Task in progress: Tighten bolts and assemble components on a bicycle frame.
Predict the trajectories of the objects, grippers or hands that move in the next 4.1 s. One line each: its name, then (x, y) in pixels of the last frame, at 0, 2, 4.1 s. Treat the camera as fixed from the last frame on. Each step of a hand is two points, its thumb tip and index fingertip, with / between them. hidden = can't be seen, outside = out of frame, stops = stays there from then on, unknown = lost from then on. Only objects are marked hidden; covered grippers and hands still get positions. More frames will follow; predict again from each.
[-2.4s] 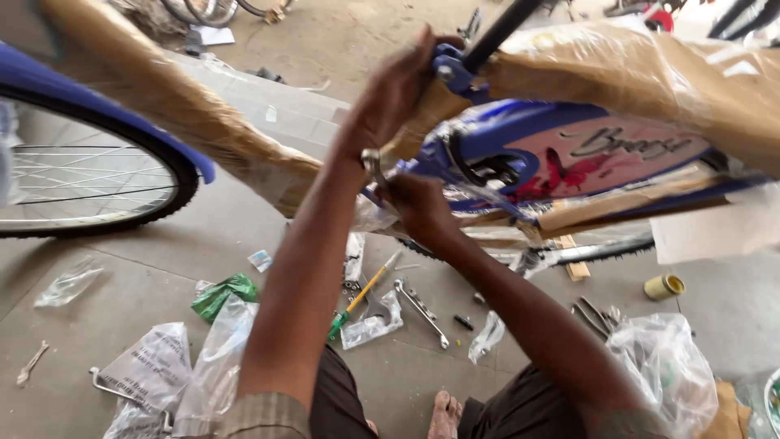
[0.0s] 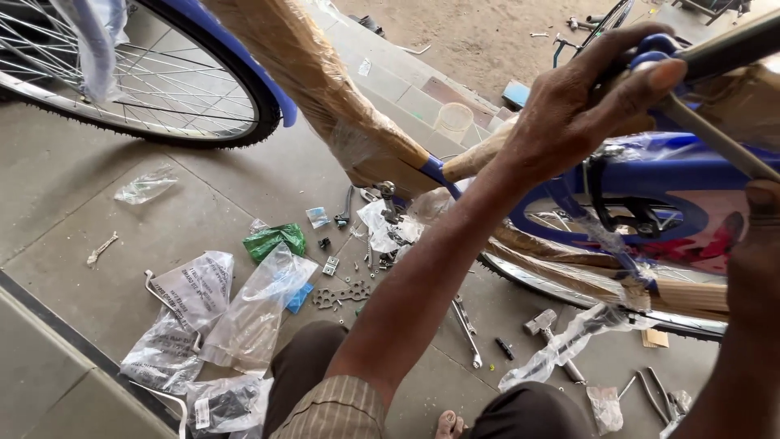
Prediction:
left hand: (647, 93)/(655, 42) (628, 73)/(635, 56) (649, 75)/(662, 26)

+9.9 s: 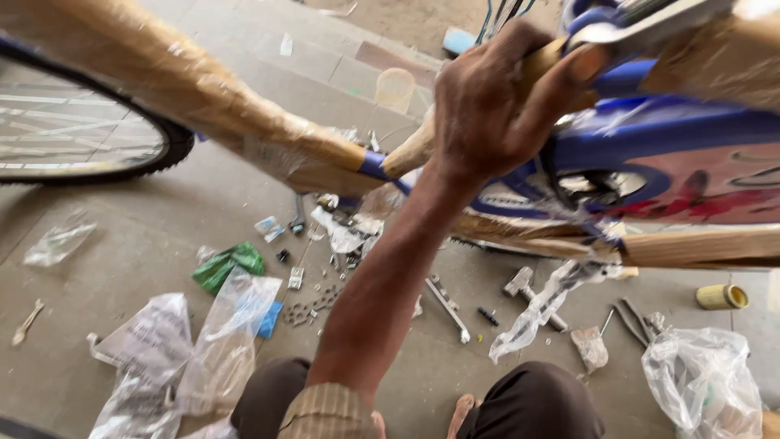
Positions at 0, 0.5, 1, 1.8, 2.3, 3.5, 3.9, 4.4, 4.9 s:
large offset ring spanner: hidden (647, 126) (590, 121) (773, 70) (756, 87) (637, 179) (755, 55) (707, 80) (654, 115)
left hand: (575, 74)/(553, 58) (582, 57)/(560, 59) (537, 54)/(536, 76) (559, 63)/(522, 90) (570, 72)/(533, 88) (500, 54)/(506, 87) (520, 52)/(491, 88) (553, 57)/(524, 70) (556, 73)/(536, 85)

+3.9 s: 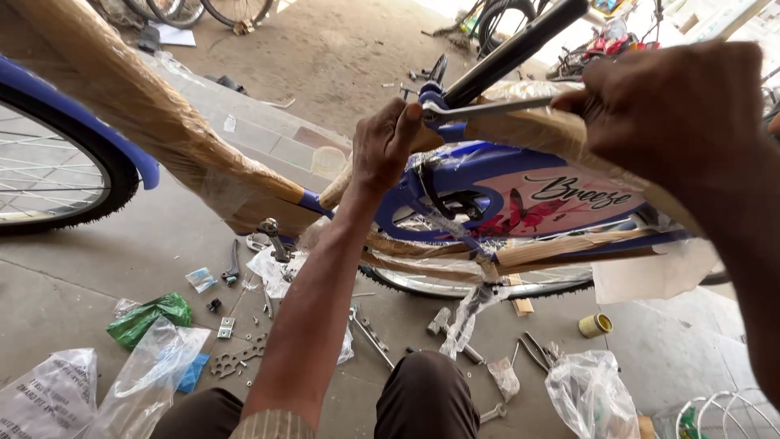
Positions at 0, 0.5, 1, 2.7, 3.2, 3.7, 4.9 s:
large offset ring spanner: (512, 106) (483, 133) (504, 117) hidden hidden (497, 108) (420, 326)
left hand: (408, 106)/(401, 133) (426, 109)/(419, 122) (426, 116)/(425, 129) (431, 110)/(430, 105) unknown
right hand: (553, 107)/(613, 112) (566, 129)/(567, 141) (559, 188)/(551, 192) unknown

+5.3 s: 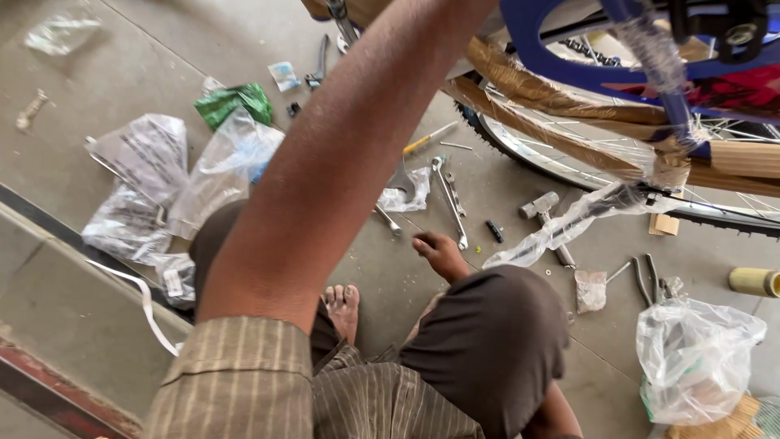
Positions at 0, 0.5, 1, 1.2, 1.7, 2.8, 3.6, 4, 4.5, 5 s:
shiny steel ring spanner: (450, 202) (437, 184) (386, 243) stops
small steel spanner: (455, 194) (455, 194) (449, 231) (438, 243) hidden hidden hidden outside hidden hidden
left hand: (391, 42)/(378, 25) (464, 29)/(456, 18) outside outside (387, 94)/(401, 83) outside outside (392, 40)/(402, 24) (410, 69)/outside (458, 56)/(479, 1)
right hand: (415, 242)/(414, 239) (454, 226)/(455, 212) (440, 236)/(442, 229) (454, 242)/(454, 241) (387, 199)/(382, 197) outside outside outside outside outside

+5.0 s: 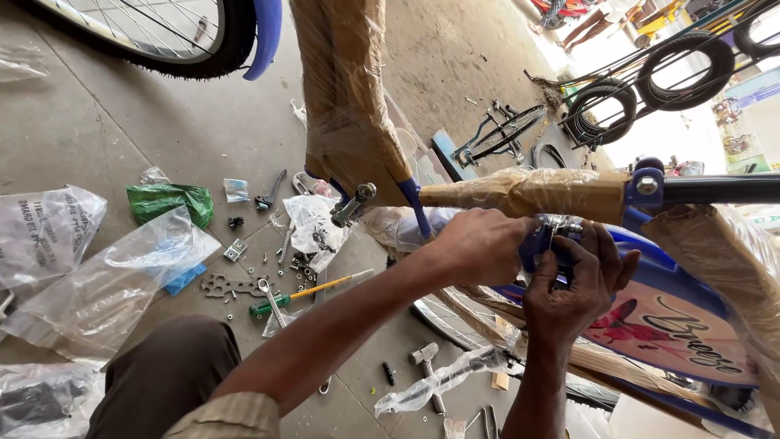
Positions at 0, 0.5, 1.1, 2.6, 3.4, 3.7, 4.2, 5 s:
small steel spanner: hidden hidden hidden hidden (570, 291) hidden hidden (597, 292)
long brown cardboard strip: (628, 366) (628, 366) (628, 366) (633, 408) (481, 391) stops
left hand: (511, 264)/(523, 236) (507, 256)/(525, 233) (506, 246)/(505, 229) (570, 277)/(575, 273) stops
right hand: (552, 249)/(559, 240) (553, 248)/(557, 240) (556, 250)/(561, 245) (565, 305)/(563, 296) (569, 312)/(577, 306) (586, 318)/(592, 308) (635, 313)/(632, 306) (611, 319)/(618, 308)

